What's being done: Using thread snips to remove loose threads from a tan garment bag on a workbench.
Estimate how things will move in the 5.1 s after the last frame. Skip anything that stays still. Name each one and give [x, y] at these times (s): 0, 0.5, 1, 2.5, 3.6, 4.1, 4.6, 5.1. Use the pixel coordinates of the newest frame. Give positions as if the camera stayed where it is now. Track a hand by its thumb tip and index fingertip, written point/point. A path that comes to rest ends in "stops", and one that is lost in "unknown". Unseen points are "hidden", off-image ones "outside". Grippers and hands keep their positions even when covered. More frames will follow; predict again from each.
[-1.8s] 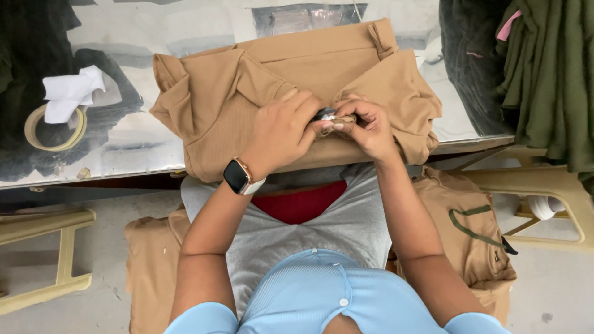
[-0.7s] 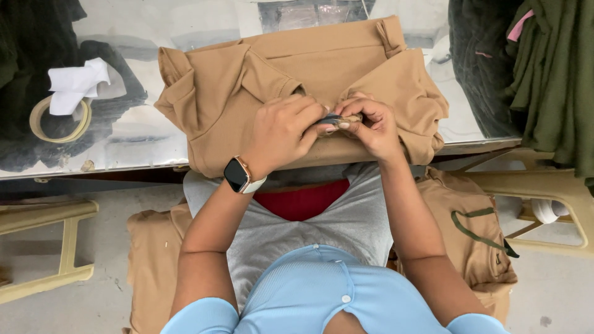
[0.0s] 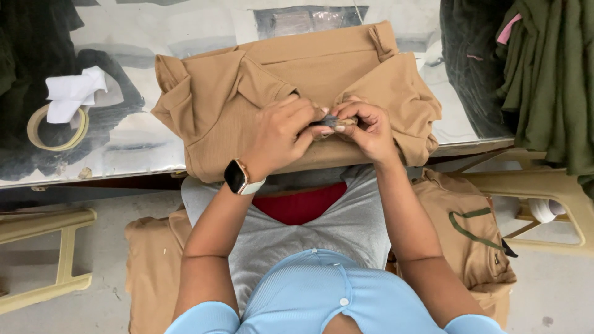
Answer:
black thread snips: [325, 121] [330, 121] [333, 121] [333, 121] [317, 103] [331, 121] stops
left hand: [332, 126]/[322, 121] [331, 124]/[323, 125] [333, 124]/[326, 125] [329, 121]/[324, 125] [330, 104]/[327, 99] [332, 125]/[321, 123] stops

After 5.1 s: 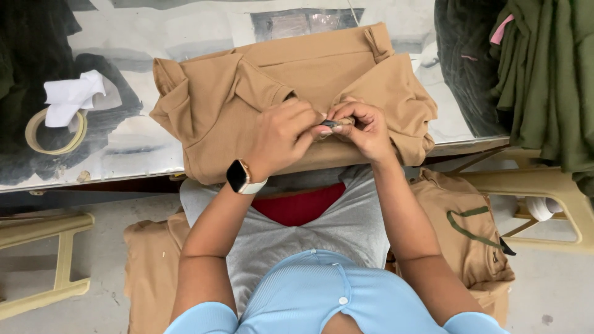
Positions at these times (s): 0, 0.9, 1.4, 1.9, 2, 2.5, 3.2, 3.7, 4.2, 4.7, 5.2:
black thread snips: [327, 122] [331, 119] [334, 130] [319, 116] [318, 118] [321, 120] [321, 120] [323, 119] [325, 119] [320, 104] [313, 106]
tan garment: [309, 88] [310, 85] [308, 84] [309, 87] [309, 87] [309, 88] [308, 89] [307, 89] [308, 89] [292, 74] [277, 88]
left hand: [330, 124]/[320, 126] [333, 120]/[320, 118] [334, 126]/[337, 121] [323, 123]/[314, 113] [321, 125]/[314, 114] [324, 127]/[319, 115] [324, 125]/[321, 113] [326, 126]/[319, 117] [327, 124]/[319, 114] [327, 109]/[326, 98] [326, 116]/[322, 94]
right hand: [329, 128]/[332, 123] [330, 125]/[336, 123] [333, 127]/[336, 121] [330, 126]/[334, 121] [328, 127]/[333, 121] [329, 127]/[333, 122] [330, 126]/[333, 120] [330, 127]/[334, 121] [329, 126]/[334, 121] [329, 126]/[334, 119] [339, 109]/[339, 104]

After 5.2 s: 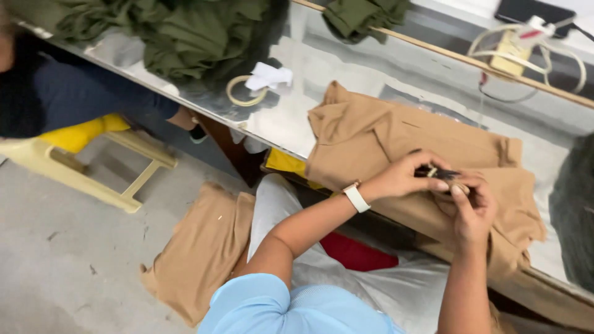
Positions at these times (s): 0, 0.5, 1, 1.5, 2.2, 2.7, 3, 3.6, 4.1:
black thread snips: [434, 173] [422, 174] [437, 173] [427, 165] [441, 175] [449, 168] [447, 184] [448, 187] [451, 186]
tan garment: [418, 145] [416, 147] [417, 139] [435, 144] [442, 153] [456, 153] [441, 155] stops
left hand: [443, 185]/[448, 168] [437, 185]/[430, 174] [428, 176]/[447, 167] [444, 179]/[448, 165] [442, 182]/[438, 171] [451, 171]/[458, 165] [448, 190]/[441, 178] stops
right hand: [456, 186]/[457, 183] [564, 202]/[514, 218] [446, 181]/[450, 181] [443, 189]/[451, 185] [447, 192]/[451, 191] stops

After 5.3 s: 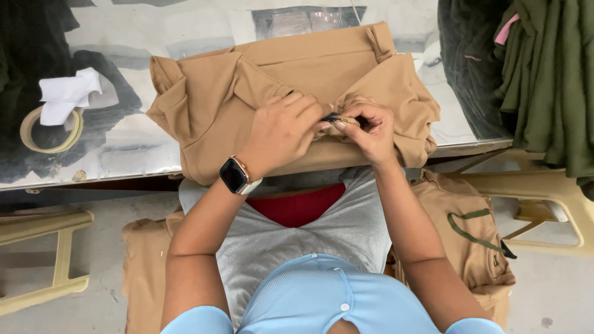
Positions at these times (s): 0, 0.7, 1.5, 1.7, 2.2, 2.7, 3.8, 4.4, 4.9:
black thread snips: [331, 118] [336, 118] [334, 119] [335, 120] [336, 118] [337, 118] [338, 120] [340, 127] [341, 120]
left hand: [330, 124]/[323, 116] [330, 121]/[323, 122] [330, 122]/[324, 120] [331, 120]/[325, 121] [333, 119]/[325, 119] [334, 118]/[327, 120] [334, 122]/[327, 123] [339, 125]/[344, 121] [335, 118]/[337, 114]

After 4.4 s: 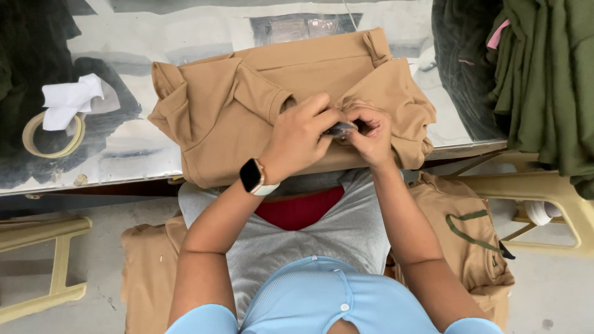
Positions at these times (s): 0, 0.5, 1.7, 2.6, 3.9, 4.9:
black thread snips: [338, 129] [338, 122] [330, 116] [321, 117] [327, 124] [333, 124]
left hand: [337, 126]/[341, 122] [333, 120]/[335, 116] [332, 122]/[327, 118] [335, 123]/[324, 101] [330, 131]/[315, 122] [333, 127]/[326, 120]

